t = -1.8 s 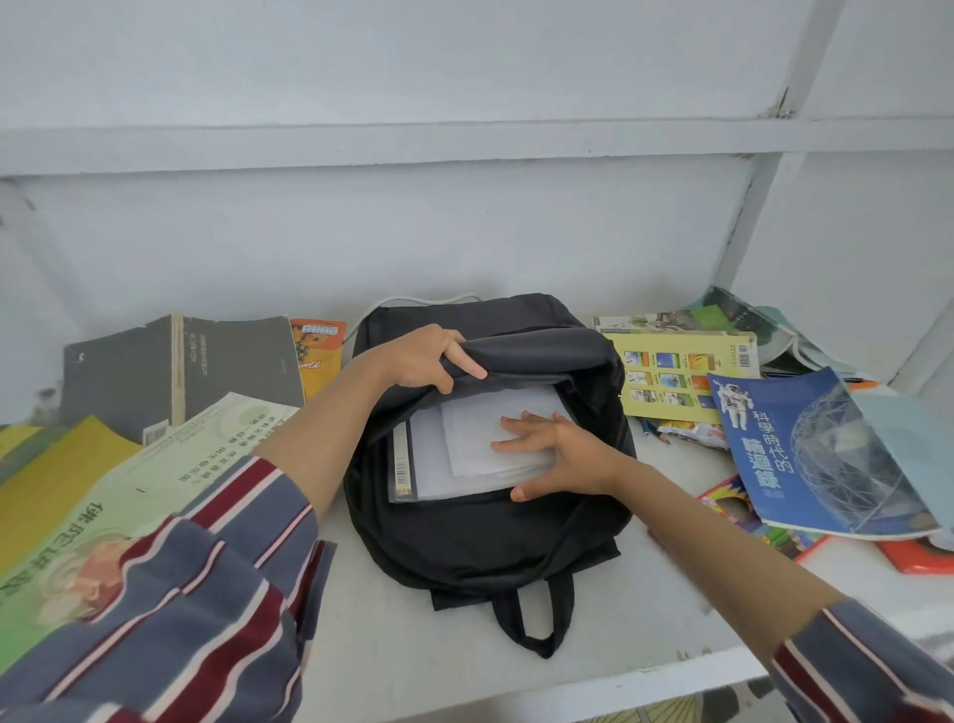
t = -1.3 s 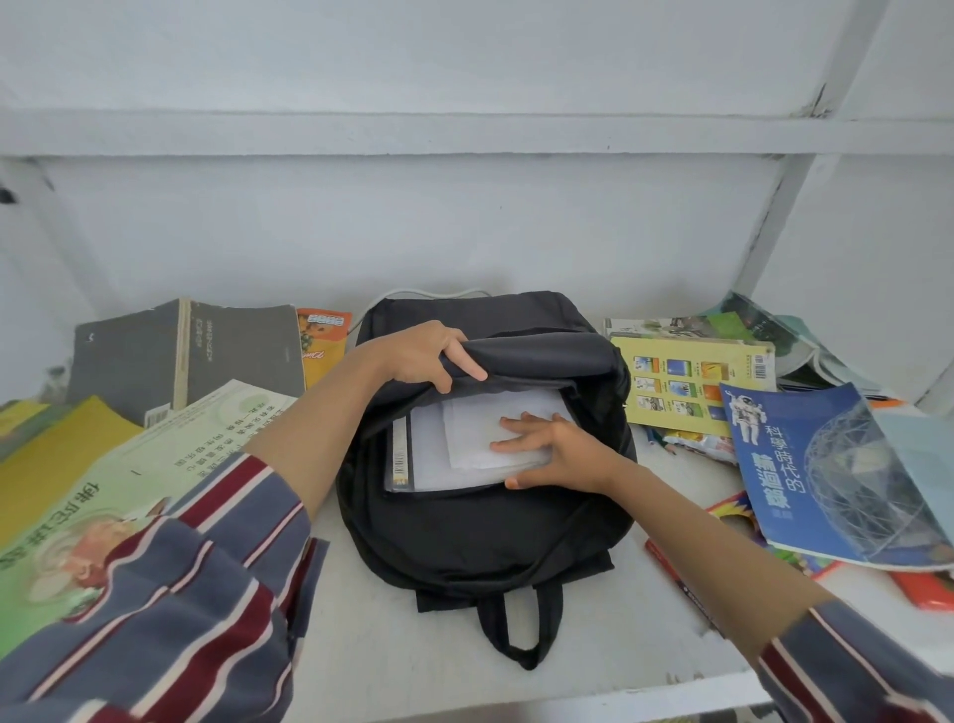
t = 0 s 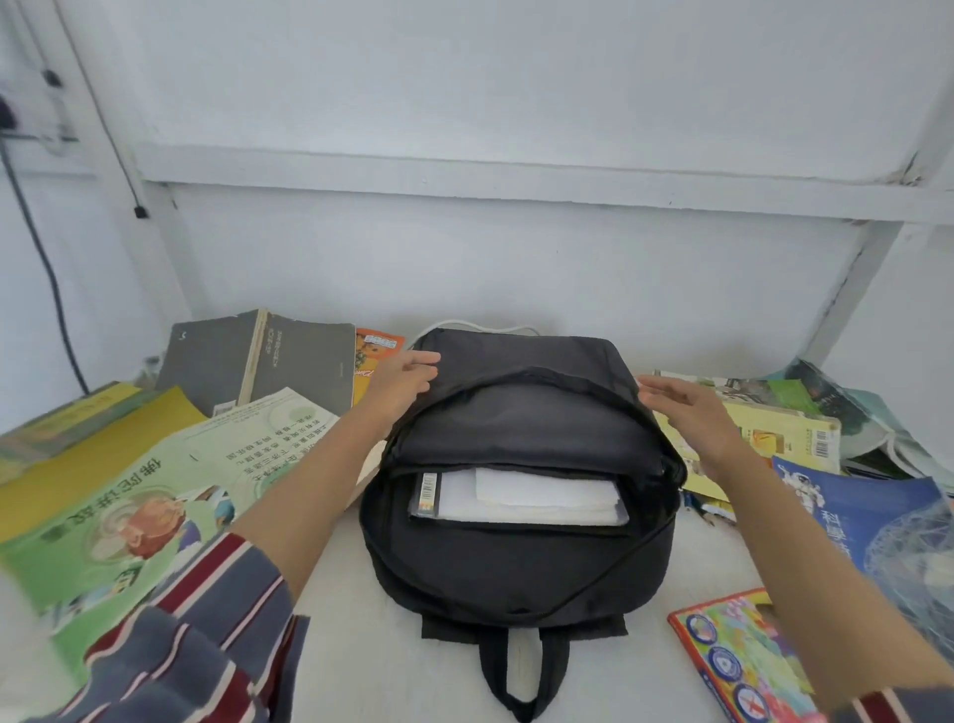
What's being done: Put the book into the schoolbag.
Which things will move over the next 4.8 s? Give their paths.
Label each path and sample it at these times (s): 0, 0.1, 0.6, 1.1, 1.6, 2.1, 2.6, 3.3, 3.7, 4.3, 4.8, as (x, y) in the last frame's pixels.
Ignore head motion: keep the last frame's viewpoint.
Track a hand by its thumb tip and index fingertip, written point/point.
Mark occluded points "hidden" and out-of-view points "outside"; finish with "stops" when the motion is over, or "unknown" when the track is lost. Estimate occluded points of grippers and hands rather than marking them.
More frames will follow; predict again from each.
black schoolbag: (522, 477) (522, 477) (522, 477) (522, 477) (522, 477) (522, 477) (522, 477) (522, 477) (522, 477) (501, 477) (499, 475)
green illustrated book: (179, 499) (179, 499) (179, 499) (45, 559) (68, 557) (7, 580) outside (226, 517) (475, 570) (632, 614) (597, 561)
left hand: (434, 368)/(442, 356) (419, 367)/(427, 358) (280, 387)/(294, 373) (161, 457)/(180, 426) (165, 463)/(179, 420) (160, 443)/(173, 382) (154, 357)/(136, 336) (294, 426)/(319, 399) (456, 454)/(485, 447) (513, 461)/(549, 456) (524, 423)/(545, 419)
right hand: (640, 395)/(634, 377) (651, 390)/(642, 374) (463, 375)/(451, 354) (275, 489)/(282, 462) (275, 536)/(307, 495) (271, 528)/(299, 487) (299, 398)/(295, 400) (432, 510)/(432, 483) (577, 603)/(610, 549) outside/(747, 603) (697, 615)/(698, 559)

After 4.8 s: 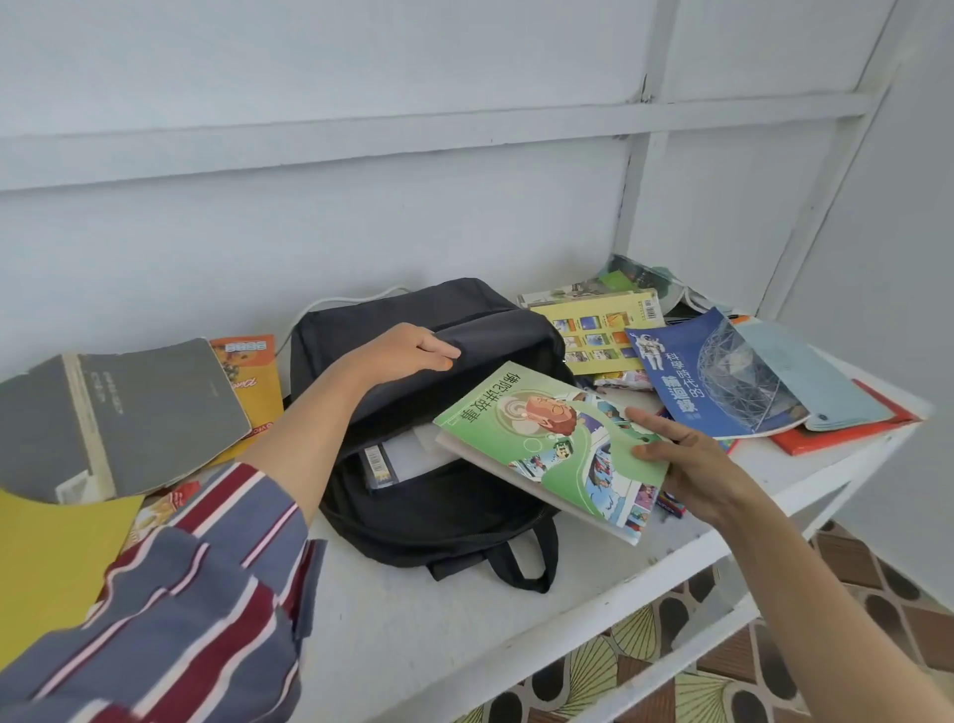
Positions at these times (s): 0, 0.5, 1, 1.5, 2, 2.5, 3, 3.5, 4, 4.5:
green illustrated book: (555, 444) (487, 406) (478, 401) (461, 389) (456, 385) (455, 379) (453, 376) hidden hidden hidden
left hand: (446, 366)/(460, 357) (452, 341)/(460, 337) (449, 332)/(458, 332) (446, 332)/(454, 331) (445, 333)/(454, 332) (445, 335)/(454, 331) (445, 335)/(454, 330) (455, 399)/(468, 392) (305, 375)/(305, 335) outside
right hand: (628, 452)/(615, 415) (532, 421)/(547, 391) (539, 422)/(531, 377) (490, 412)/(490, 402) (481, 396)/(486, 389) (477, 386)/(481, 384) (476, 380)/(481, 378) (494, 391)/(485, 379) (385, 374)/(373, 351) (52, 555)/(14, 519)

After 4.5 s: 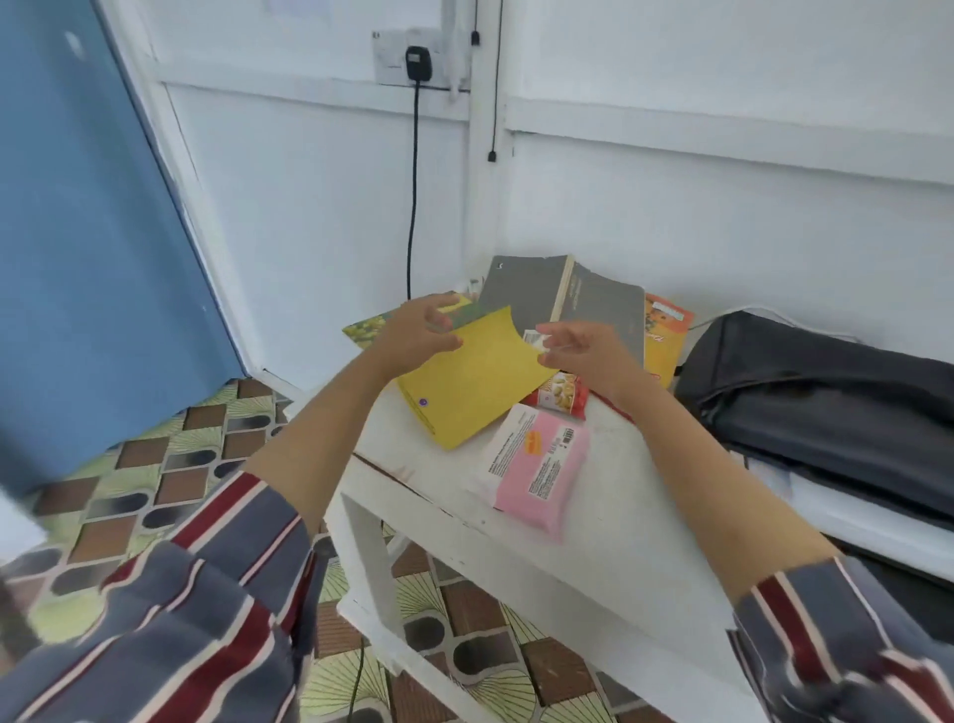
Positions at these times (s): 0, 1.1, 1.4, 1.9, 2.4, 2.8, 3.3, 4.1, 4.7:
black schoolbag: (842, 462) (842, 462) (842, 462) (842, 462) (842, 462) (842, 462) (825, 471) (826, 470) (830, 476)
yellow book: (455, 365) (448, 323) (450, 263) (615, 280) (950, 501) outside outside (910, 486) (896, 478)
left hand: (463, 339)/(462, 299) (397, 309)/(415, 271) (393, 239)/(382, 181) (532, 250)/(552, 220) (787, 367)/(821, 349) (806, 455)/(877, 468) (839, 421)/(887, 428) (835, 389)/(920, 394) (836, 393)/(915, 396)
right hand: (539, 360)/(533, 330) (510, 277)/(507, 267) (527, 215)/(528, 205) (705, 271)/(704, 251) outside outside outside (903, 501)/outside (894, 534)/(903, 510)

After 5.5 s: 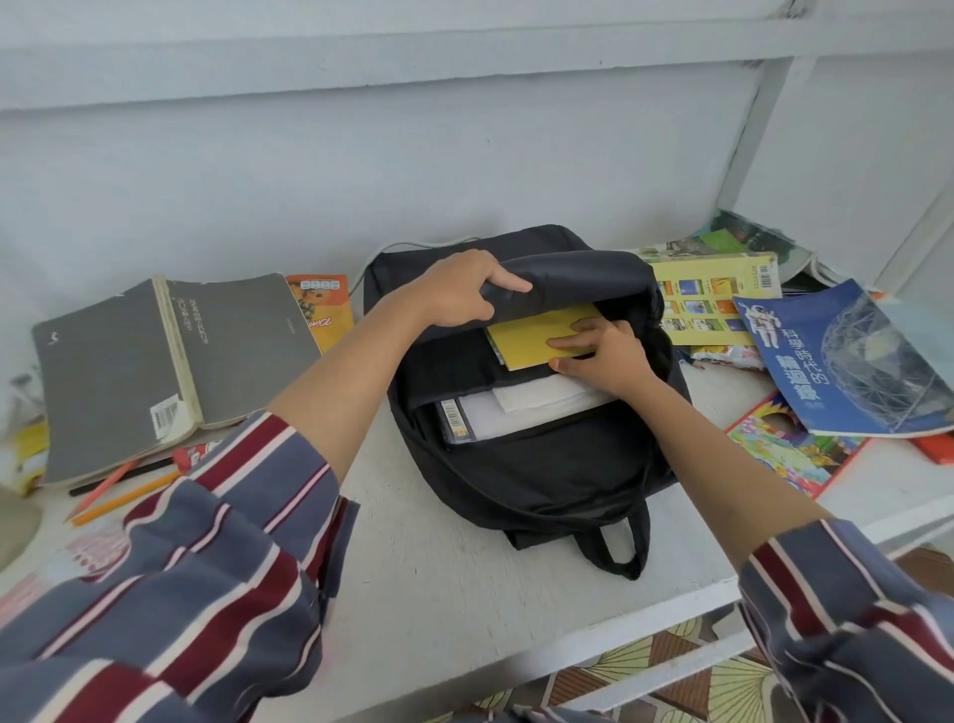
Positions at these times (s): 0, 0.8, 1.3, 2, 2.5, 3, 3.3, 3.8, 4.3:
black schoolbag: (529, 380) (530, 381) (531, 381) (434, 410) stops
left hand: (484, 308)/(529, 281) (481, 313)/(525, 286) (492, 314)/(526, 285) (448, 303)/(462, 277) (135, 343)/(133, 322) (192, 389)/(153, 385) (206, 400)/(156, 404) (197, 416)/(183, 425) (198, 421)/(188, 428)
right hand: (549, 357)/(549, 338) (549, 359)/(547, 338) (548, 352)/(547, 334) (478, 260)/(458, 247) (205, 349)/(199, 307) (147, 295)/(136, 269) (153, 300)/(134, 275) (164, 298)/(142, 275) (161, 303)/(138, 282)

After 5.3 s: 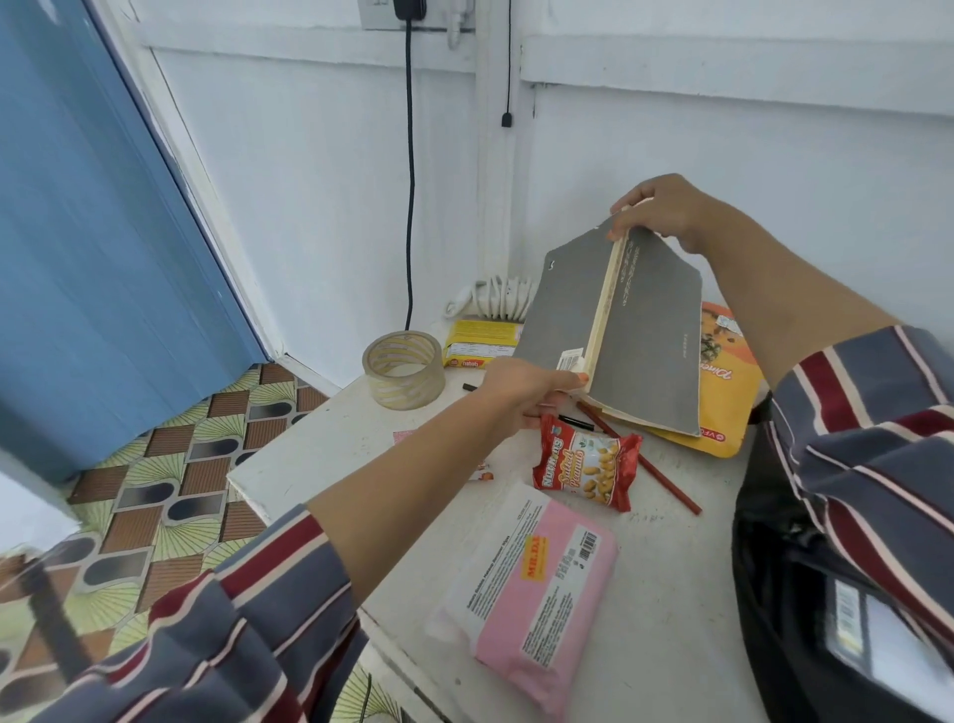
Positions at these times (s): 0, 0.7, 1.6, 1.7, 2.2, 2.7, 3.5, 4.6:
black schoolbag: (835, 596) (835, 596) (835, 596) (835, 596) (835, 596) (835, 596) (953, 594) outside
grey book with cream spine: (619, 321) (682, 290) (739, 340) (753, 368) (904, 568) outside outside outside
left hand: (588, 379)/(568, 387) (575, 316)/(547, 334) (625, 247)/(653, 227) (659, 295)/(674, 250) (826, 425)/(872, 368) outside outside outside
right hand: (615, 239)/(612, 220) (717, 155)/(725, 141) (937, 264)/(952, 262) outside outside unknown

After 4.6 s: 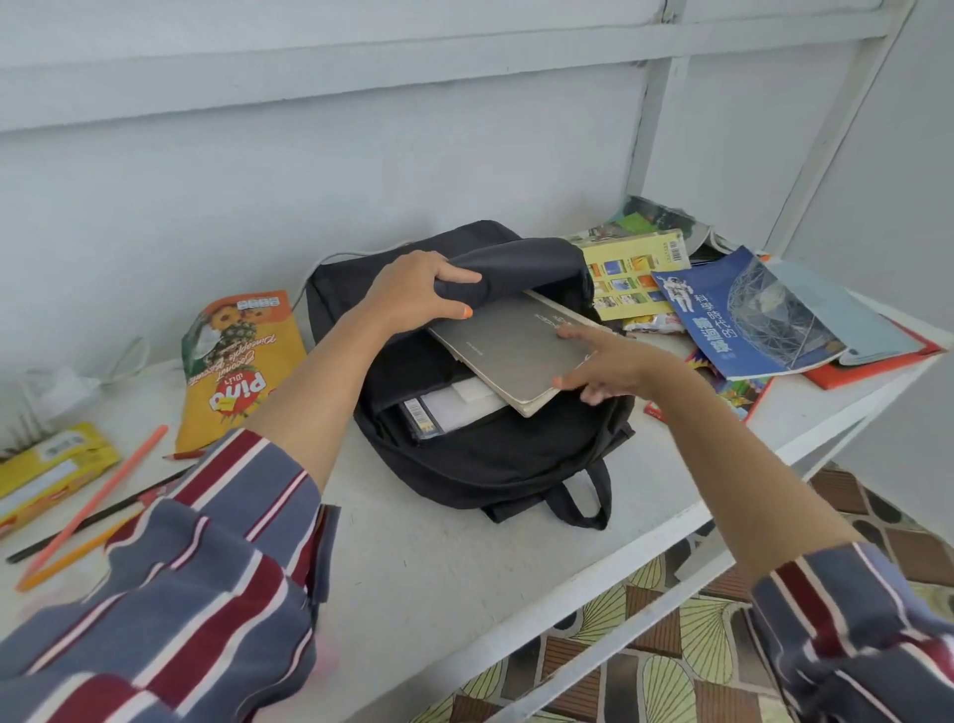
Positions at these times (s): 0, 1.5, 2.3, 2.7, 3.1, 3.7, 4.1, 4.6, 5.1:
black schoolbag: (465, 365) (478, 372) (467, 369) (447, 318) stops
grey book with cream spine: (519, 346) (489, 322) (499, 345) (499, 345) (499, 345) hidden hidden hidden hidden
blue book with globe cover: (763, 313) (763, 313) (763, 313) (763, 313) (785, 317) (761, 315) (757, 322) (827, 283) (835, 242)
left hand: (473, 308)/(481, 273) (469, 307)/(477, 274) (559, 278)/(539, 302) (710, 293)/(704, 274) (768, 289)/(758, 260) (743, 269)/(744, 236) (731, 267)/(745, 236) (770, 215)/(774, 204) (780, 167)/(777, 145)
right hand: (556, 387)/(552, 341) (506, 344)/(489, 325) (602, 334)/(581, 318) (768, 335)/(754, 309) (841, 341)/(854, 312) (806, 333)/(822, 306) (828, 336)/(821, 308) (943, 262)/(914, 245) outside/(945, 216)

